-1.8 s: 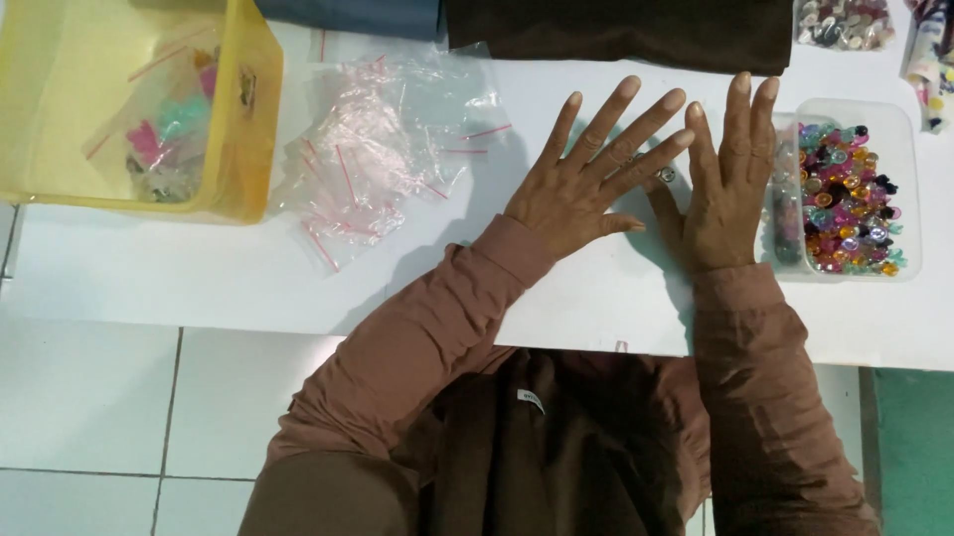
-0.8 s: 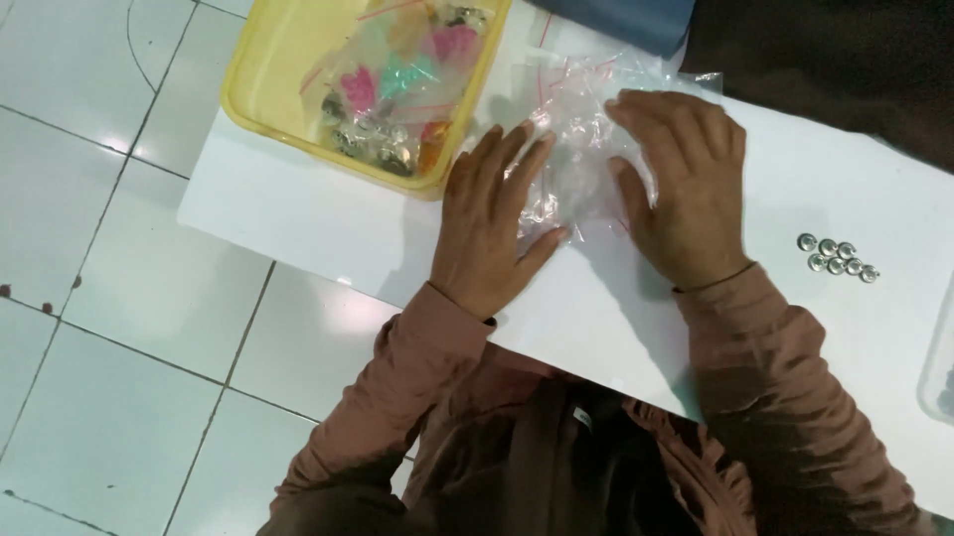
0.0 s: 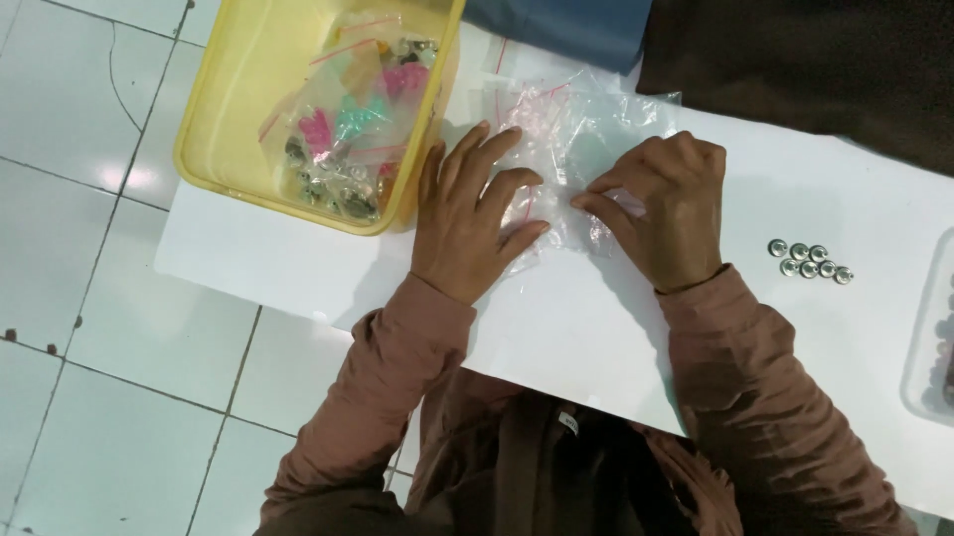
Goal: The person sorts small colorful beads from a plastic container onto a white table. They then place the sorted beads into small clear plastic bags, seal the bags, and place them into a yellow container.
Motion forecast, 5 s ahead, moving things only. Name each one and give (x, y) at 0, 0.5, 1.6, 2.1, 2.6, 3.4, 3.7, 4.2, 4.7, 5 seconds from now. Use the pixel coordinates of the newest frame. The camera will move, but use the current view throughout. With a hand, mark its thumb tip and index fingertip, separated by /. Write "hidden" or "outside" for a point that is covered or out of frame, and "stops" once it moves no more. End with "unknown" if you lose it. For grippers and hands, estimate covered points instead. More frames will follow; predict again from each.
small clear zip bag: (599, 216) (676, 205) (782, 233) (783, 234) (784, 221) (797, 220) stops
silver button: (777, 249) (777, 249) hidden hidden hidden (782, 210) stops
left hand: (551, 215)/(533, 183) (693, 214)/(685, 203) (785, 242)/(837, 201) (775, 259)/(842, 197) (792, 240)/(846, 184) (816, 249)/(845, 187) (811, 253)/(840, 191) (815, 259)/(832, 196) (802, 255)/(837, 191) (803, 256)/(836, 194)
right hand: (567, 196)/(594, 193) (669, 215)/(668, 209) (807, 249)/(820, 255) (793, 257)/(800, 256) (823, 250)/(815, 233) (829, 254)/(824, 249) (862, 244)/(854, 243) (940, 216)/(930, 204) (816, 273)/(794, 266) (869, 244)/(853, 238)

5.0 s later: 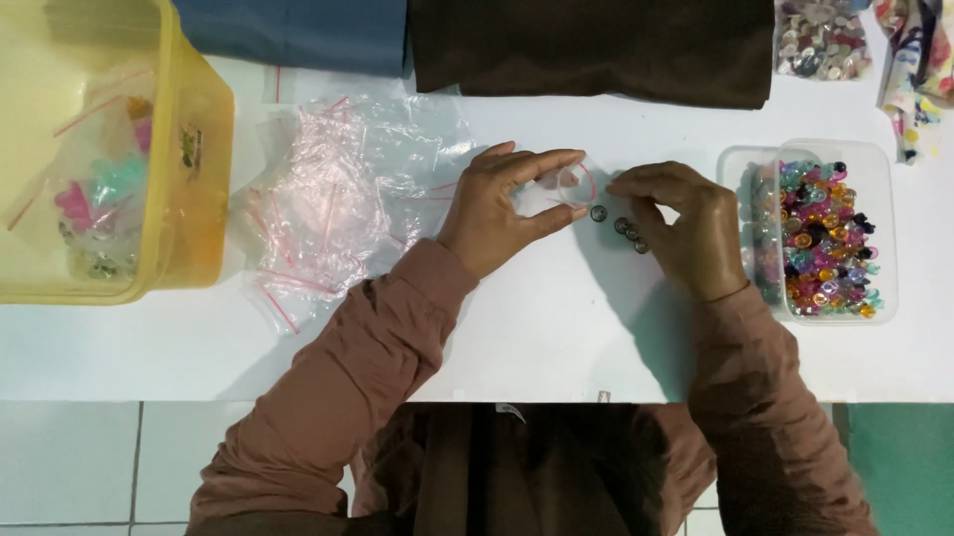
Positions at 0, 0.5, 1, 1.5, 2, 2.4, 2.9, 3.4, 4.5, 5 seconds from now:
small clear zip bag: (558, 186) (558, 187) (558, 189) (556, 190) (557, 192) (559, 192) (567, 194) (592, 189) (597, 184) (606, 182)
silver button: (623, 226) (623, 226) (614, 230) (599, 213) (581, 194) hidden hidden hidden hidden hidden
silver button: (641, 246) (641, 246) (641, 246) (641, 246) (648, 245) (654, 245) (662, 245) hidden hidden hidden
left hand: (578, 214)/(580, 152) (584, 218)/(579, 156) (578, 215)/(581, 155) (577, 217)/(581, 157) (588, 219)/(581, 163) (580, 220)/(584, 159) (585, 221)/(594, 162) (617, 213)/(621, 156) (600, 174)/(631, 162) (623, 221)/(635, 158)
right hand: (632, 189)/(616, 187) (640, 169)/(623, 162) (638, 254)/(612, 238) (633, 198)/(625, 195) (596, 185)/(594, 166) (638, 226)/(618, 218) (665, 247)/(658, 237) (636, 231)/(625, 235) (624, 181)/(625, 141) (640, 169)/(646, 173)

